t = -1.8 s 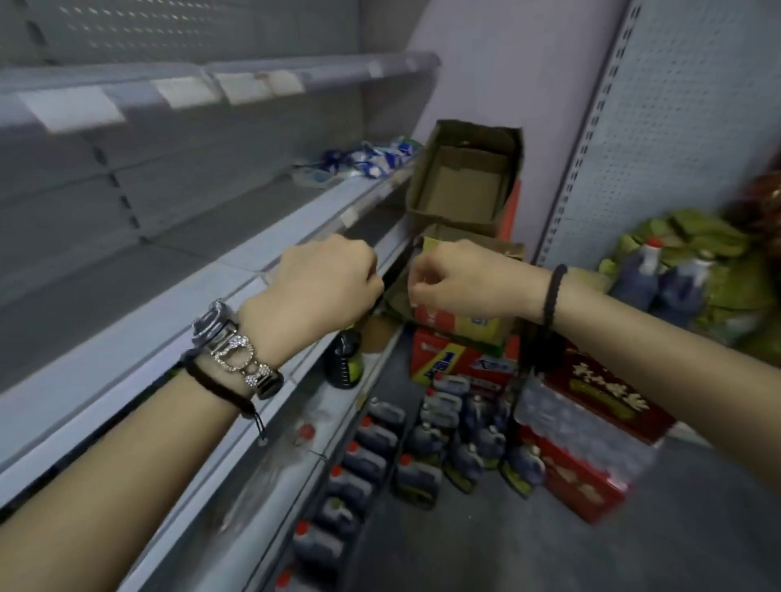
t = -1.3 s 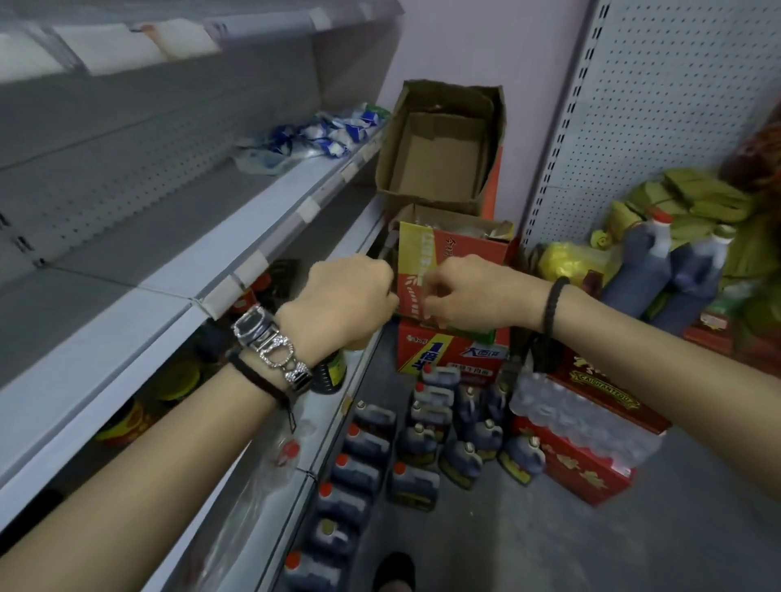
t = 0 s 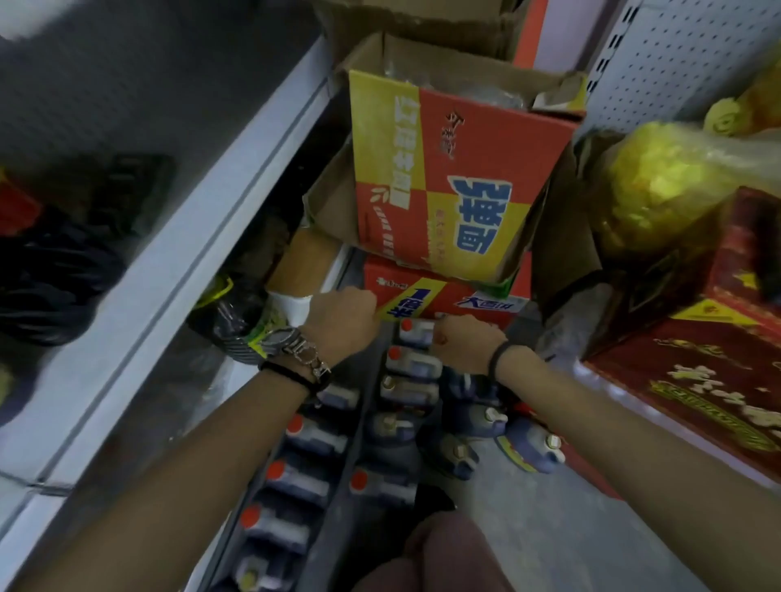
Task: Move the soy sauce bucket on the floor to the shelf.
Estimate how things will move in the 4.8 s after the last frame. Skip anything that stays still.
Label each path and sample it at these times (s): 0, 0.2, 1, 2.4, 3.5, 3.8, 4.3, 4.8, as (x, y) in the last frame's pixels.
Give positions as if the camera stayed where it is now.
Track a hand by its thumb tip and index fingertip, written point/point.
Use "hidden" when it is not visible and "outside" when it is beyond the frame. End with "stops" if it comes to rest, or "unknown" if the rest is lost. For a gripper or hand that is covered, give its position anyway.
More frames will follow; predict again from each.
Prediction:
gold-capped soy sauce jug: (336, 402) (336, 402) (325, 394) (338, 375) (316, 248) hidden hidden hidden
left hand: (373, 309)/(361, 318) (364, 324)/(356, 327) (309, 393)/(307, 366) (331, 392)/(326, 360) (306, 294)/(277, 200) outside unknown
right hand: (431, 340)/(448, 349) (403, 352)/(410, 361) (332, 396)/(337, 388) (332, 353)/(344, 357) (272, 115)/(313, 134) unknown

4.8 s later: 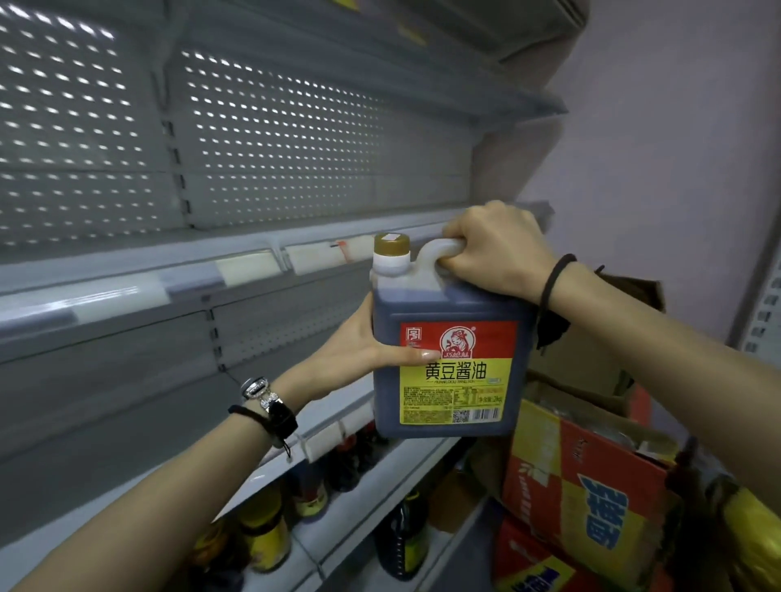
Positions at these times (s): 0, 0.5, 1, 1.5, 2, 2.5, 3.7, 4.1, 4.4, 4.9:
gold-capped soy sauce jug: (450, 348) outside hidden hidden hidden hidden outside hidden hidden outside
left hand: (433, 354)/(418, 301) (325, 530)/(263, 408) unknown
right hand: (437, 246)/(462, 256) (288, 322)/(328, 320) unknown

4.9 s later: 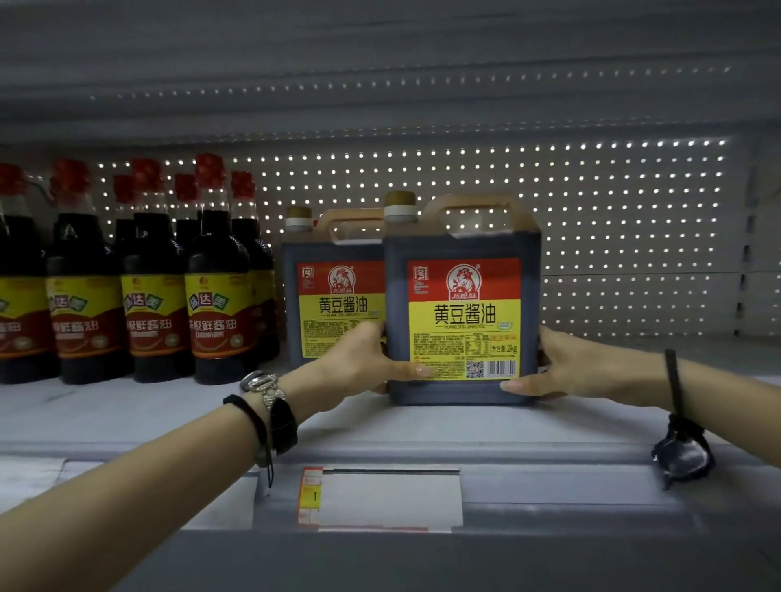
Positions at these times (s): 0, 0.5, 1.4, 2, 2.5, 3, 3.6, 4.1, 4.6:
gold-capped soy sauce jug: (463, 308) (481, 305) (486, 293) (482, 292) (482, 292) hidden hidden hidden hidden
left hand: (430, 370)/(417, 345) (445, 370)/(425, 352) (450, 337)/(419, 323) (459, 357)/(445, 342) (578, 364)/(572, 396) unknown
right hand: (499, 388)/(484, 337) (519, 384)/(500, 345) (507, 349)/(527, 331) (544, 338)/(542, 336) (661, 357)/(631, 363) unknown

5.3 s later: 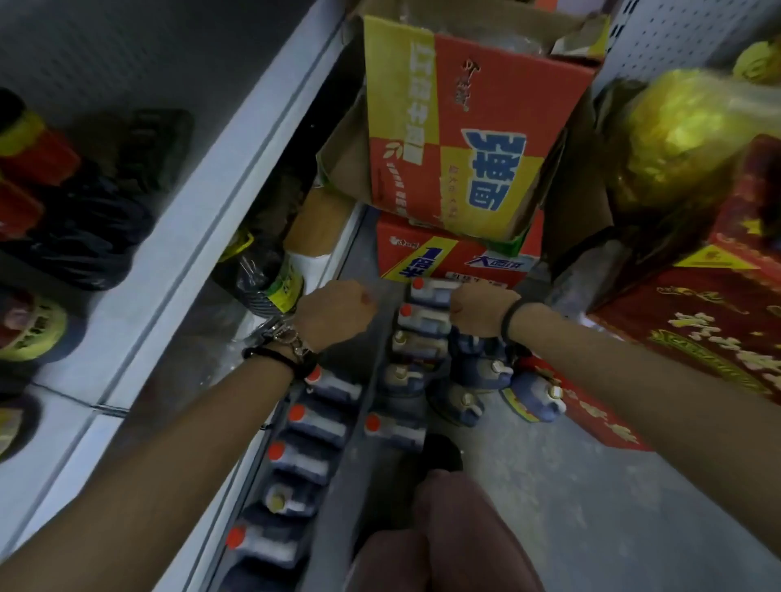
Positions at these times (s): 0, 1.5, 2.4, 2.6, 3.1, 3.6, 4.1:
gold-capped soy sauce jug: (420, 349) (410, 348) (402, 340) (402, 338) (401, 299) (355, 91) hidden
left hand: (366, 299)/(366, 314) (391, 357)/(385, 362) (396, 358)/(386, 320) (393, 356)/(386, 320) (383, 322)/(374, 271) (330, 165)/(299, 22) unknown
right hand: (456, 308)/(464, 308) (411, 344)/(416, 344) (397, 320)/(405, 323) (397, 318)/(403, 320) (395, 268)/(405, 268) outside unknown

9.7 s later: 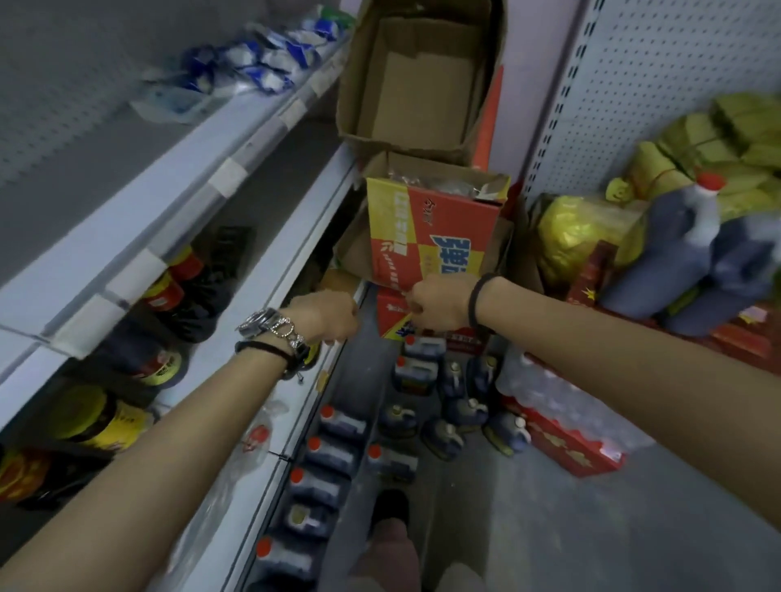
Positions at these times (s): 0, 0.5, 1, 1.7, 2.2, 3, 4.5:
red-capped soy sauce jug: (415, 375) (415, 375) (415, 375) (415, 375) (412, 377) (409, 381) (428, 354)
left hand: (351, 324)/(348, 335) (363, 307)/(361, 314) (376, 347)/(373, 351) (394, 380)/(391, 382) (395, 389)/(392, 392) (400, 400)/(381, 374) (421, 372)/(402, 329)
right hand: (413, 314)/(432, 325) (411, 320)/(424, 327) (416, 364)/(422, 367) (410, 377)/(416, 358) (414, 368)/(418, 369) (413, 369)/(418, 374) (432, 329)/(438, 335)

